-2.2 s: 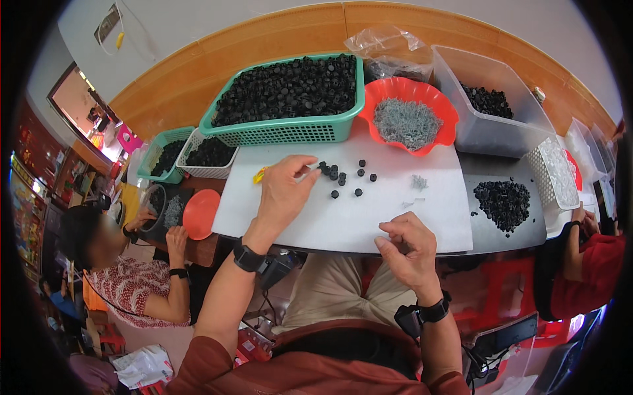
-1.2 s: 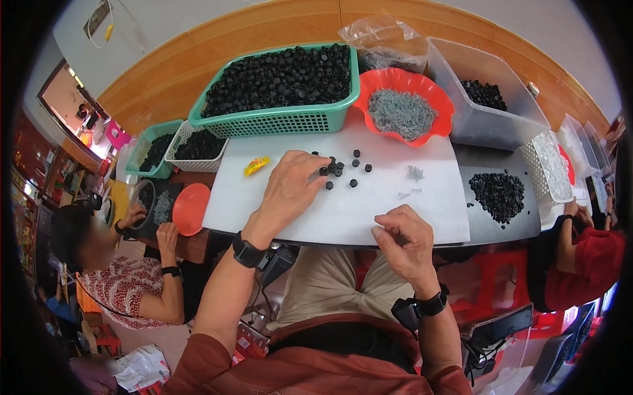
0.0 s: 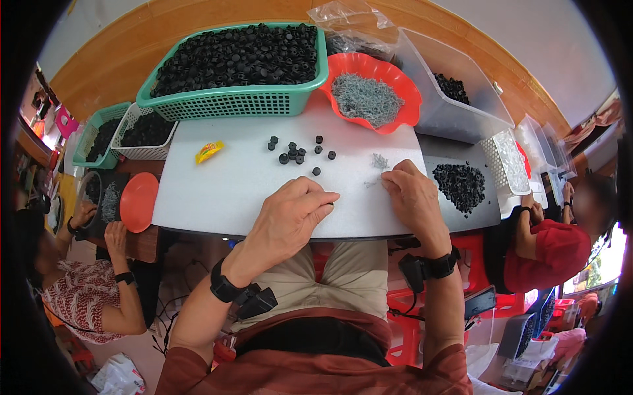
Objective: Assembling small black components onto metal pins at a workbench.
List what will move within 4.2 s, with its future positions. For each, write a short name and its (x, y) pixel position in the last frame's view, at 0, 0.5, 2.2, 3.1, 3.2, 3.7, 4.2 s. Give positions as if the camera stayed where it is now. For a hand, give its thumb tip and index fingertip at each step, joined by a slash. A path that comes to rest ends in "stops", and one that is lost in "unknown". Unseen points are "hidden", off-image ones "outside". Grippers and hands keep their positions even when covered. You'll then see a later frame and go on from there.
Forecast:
small black plastic insert: (332, 202) (331, 202) (352, 229) (352, 228) (352, 229) (360, 231) (359, 232)
left hand: (327, 210)/(333, 198) (332, 210)/(332, 200) (343, 217)/(355, 222) (339, 221)/(354, 217) (341, 223)/(355, 218) (348, 231)/(355, 226) (347, 228)/(355, 220)
right hand: (388, 183)/(386, 179) (392, 185)/(390, 181) (357, 229)/(359, 221) (361, 230)/(367, 227) (362, 231)/(367, 228) (365, 230)/(367, 225) (355, 241)/(362, 221)

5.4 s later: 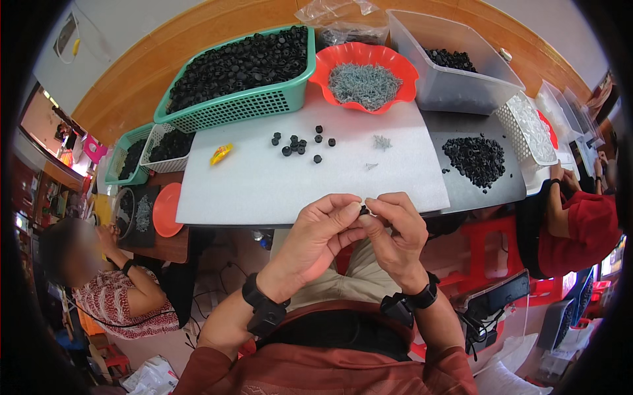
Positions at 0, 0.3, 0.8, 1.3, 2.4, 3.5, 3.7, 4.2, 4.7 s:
small black plastic insert: (364, 210) (363, 209) (374, 200) (378, 203) (380, 203) (370, 198) (364, 196) (343, 190) (336, 187)
thin metal pin: hidden hidden (367, 196) (372, 199) (374, 201) (363, 195) (357, 193) (336, 187) hidden
round black plastic cap: (287, 151) (287, 151) (287, 151) (286, 148) (295, 158) (312, 174) (315, 178) (321, 179) (328, 185)
left hand: (349, 206)/(360, 200) (350, 203)/(357, 199) (326, 186)/(322, 175) (289, 153)/(282, 147) (291, 164)/(292, 156) (305, 179)/(309, 167) (305, 179)/(311, 167) (305, 181)/(315, 169) (313, 187)/(322, 174)
right hand: (359, 217)/(366, 201) (363, 213)/(367, 200) (368, 205)/(377, 194) (375, 207)/(381, 197) (378, 207)/(382, 199) (366, 204)/(372, 193) (358, 202)/(365, 190) (340, 197)/(347, 182) (333, 195)/(338, 181)

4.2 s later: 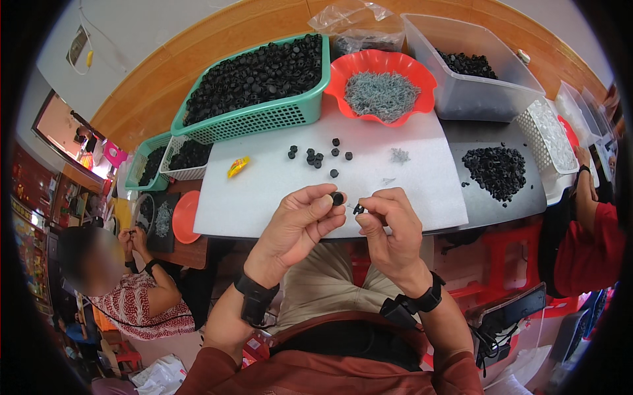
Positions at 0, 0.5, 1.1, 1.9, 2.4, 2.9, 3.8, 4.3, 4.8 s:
round black plastic cap: (336, 198) (343, 204) (349, 209) (350, 210) (351, 212) (351, 213) (355, 218) (359, 222) (359, 224)
left hand: (320, 199)/(331, 187) (328, 205)/(338, 192) (337, 209)/(346, 198) (340, 211)/(348, 204) (340, 213)/(350, 205) (342, 214)/(350, 205) (348, 221)/(357, 212) (351, 225)/(358, 216) (352, 223)/(353, 214)
right hand: (354, 216)/(362, 202) (348, 214)/(353, 200) (349, 219)/(358, 207) (353, 218)/(359, 206) (355, 219)/(360, 207) (356, 219)/(361, 207) (357, 223)/(365, 213) (354, 228)/(365, 218) (352, 232)/(358, 209)

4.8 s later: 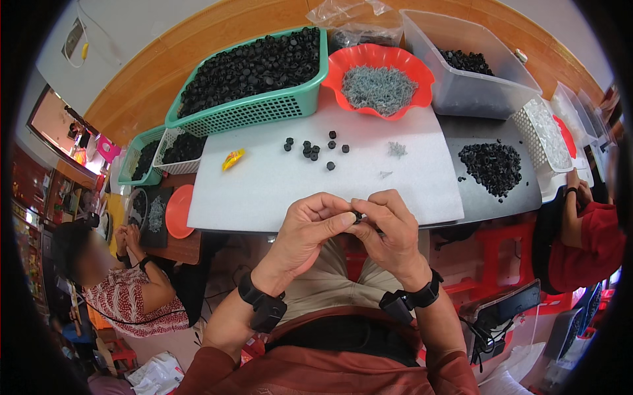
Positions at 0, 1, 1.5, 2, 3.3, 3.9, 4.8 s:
round black plastic cap: (287, 147) (287, 147) (287, 147) (287, 147) hidden (291, 153) (304, 170)
left hand: (348, 216)/(350, 207) (349, 212)/(354, 205) (347, 208)/(351, 202) (348, 209)/(348, 202) (281, 147)/(277, 133) (294, 160)/(292, 147) (307, 177)/(307, 164)

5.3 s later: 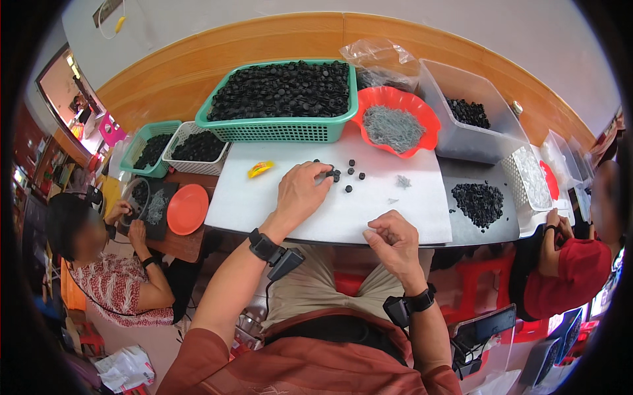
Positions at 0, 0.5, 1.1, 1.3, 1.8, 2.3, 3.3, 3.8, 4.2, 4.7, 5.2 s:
small black plastic insert: hidden (324, 176) (330, 176) (330, 176) (330, 176) (325, 172) (333, 178) (337, 173) (339, 183) (352, 204) (362, 213)
thin metal pin: hidden hidden hidden hidden hidden hidden hidden hidden (390, 211) (369, 216) (365, 220)
left hand: (330, 181)/(327, 171) (332, 180)/(331, 171) (331, 183)/(329, 174) (331, 183)/(329, 174) (330, 183)/(330, 175) (327, 179)/(325, 170) (333, 183)/(330, 176) (335, 181)/(335, 170) (340, 190)/(342, 179) (345, 205)/(350, 197) (353, 214)/(357, 205)
right hand: (366, 234)/(370, 227) (367, 235)/(371, 228) (367, 234)/(370, 227) (366, 234)/(369, 227) (367, 233)/(369, 228) (366, 234)/(368, 228) (402, 207)/(397, 201) (410, 198)/(410, 193) (394, 215)/(392, 209) (369, 226)/(371, 215) (369, 227)/(369, 217)

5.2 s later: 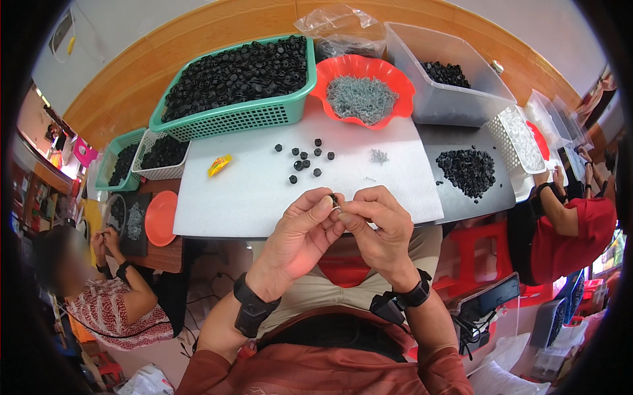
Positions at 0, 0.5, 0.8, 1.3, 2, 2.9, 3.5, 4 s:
small black plastic insert: (333, 199) (349, 204) (355, 208) (365, 213) (369, 209) (379, 204) stops
thin metal pin: (337, 207) (348, 208) (354, 208) (364, 209) hidden (372, 201) stops
round black plastic cap: (298, 165) (298, 165) (298, 165) (298, 165) (298, 165) (298, 165) (294, 162) (307, 176)
left hand: (322, 202)/(326, 190) (336, 205)/(341, 199) (341, 208)/(346, 204) (349, 210)/(354, 209) (355, 208)/(361, 199) (304, 179)/(295, 164) (295, 171)/(290, 157) (310, 186)/(308, 168)
right hand: (343, 214)/(341, 204) (352, 213)/(355, 202) (359, 212)/(358, 198) (360, 224)/(363, 198) (367, 217)/(375, 203) (374, 210)/(382, 198) (378, 208)/(382, 199) (379, 209)/(383, 199)

